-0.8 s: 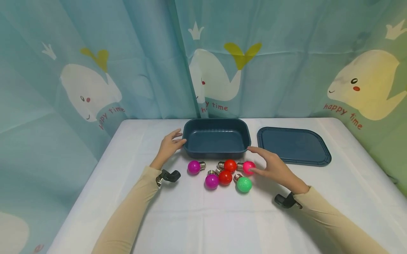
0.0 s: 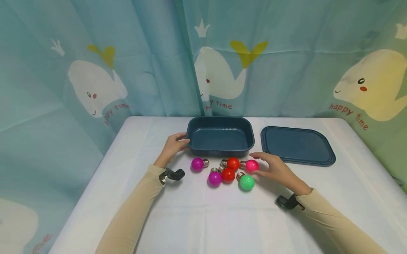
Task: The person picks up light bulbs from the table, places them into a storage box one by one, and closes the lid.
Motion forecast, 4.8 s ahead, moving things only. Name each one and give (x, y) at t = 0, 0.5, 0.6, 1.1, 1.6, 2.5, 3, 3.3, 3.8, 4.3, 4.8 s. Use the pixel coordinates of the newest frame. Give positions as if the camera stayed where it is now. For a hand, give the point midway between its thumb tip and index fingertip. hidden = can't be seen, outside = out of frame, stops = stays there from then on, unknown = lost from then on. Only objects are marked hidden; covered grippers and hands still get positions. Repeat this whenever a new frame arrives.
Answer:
pink light bulb: (251, 166) (251, 166) (251, 166) (255, 166) (262, 158) (254, 121) (232, 116) (222, 117) (211, 120) (206, 126) (204, 129)
right hand: (252, 165) (251, 168) (250, 169) (255, 168) (263, 160) (254, 123) (232, 117) (221, 118) (211, 121) (206, 127) (204, 130)

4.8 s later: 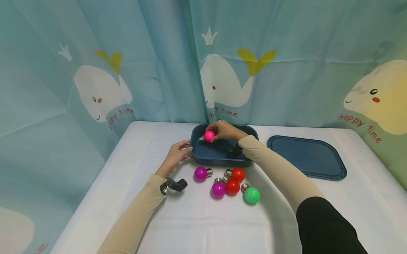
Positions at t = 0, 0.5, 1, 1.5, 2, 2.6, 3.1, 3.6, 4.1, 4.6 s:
right hand: (208, 137) (209, 139) (206, 138) (208, 135) (215, 128) (240, 137) (256, 168) (253, 189) (251, 194) (250, 195)

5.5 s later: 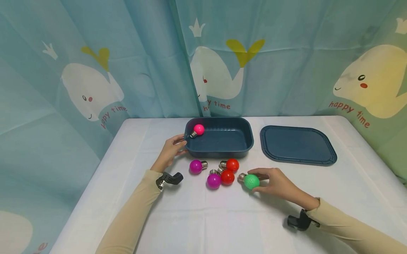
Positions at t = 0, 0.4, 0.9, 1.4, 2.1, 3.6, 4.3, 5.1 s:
green light bulb: (251, 181) (257, 169) (260, 148) (249, 130) (227, 123) (215, 131) stops
right hand: (251, 183) (260, 171) (262, 150) (251, 131) (227, 124) (214, 131) (214, 132) (221, 124)

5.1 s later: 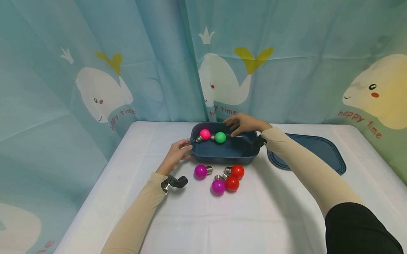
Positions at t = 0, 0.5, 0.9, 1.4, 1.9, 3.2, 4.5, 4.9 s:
red light bulb: (237, 171) (237, 171) (237, 171) (237, 171) (237, 171) (237, 170) (242, 171) (248, 171)
right hand: (228, 129) (239, 128) (246, 136) (252, 153) (250, 167) (239, 171) (243, 173) (250, 172)

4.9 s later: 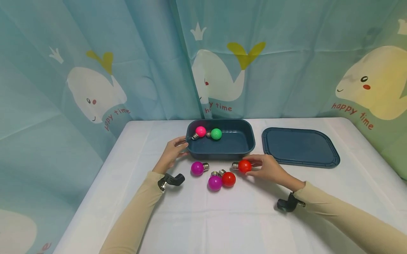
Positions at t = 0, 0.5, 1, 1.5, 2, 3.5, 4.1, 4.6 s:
red light bulb: (244, 167) (252, 163) (260, 152) (259, 136) (243, 129) (204, 134) (200, 138) (199, 142)
right hand: (245, 168) (255, 165) (263, 154) (261, 137) (244, 130) (204, 134) (201, 137) (199, 142)

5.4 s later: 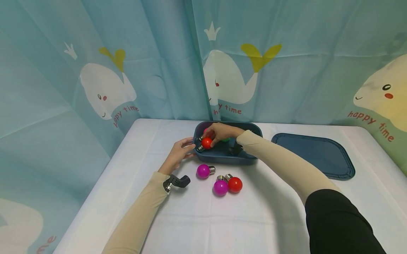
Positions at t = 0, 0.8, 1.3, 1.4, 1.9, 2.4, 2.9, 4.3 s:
right hand: (206, 143) (208, 142) (214, 138) (216, 139) (227, 146) (242, 159) (246, 178) (234, 186)

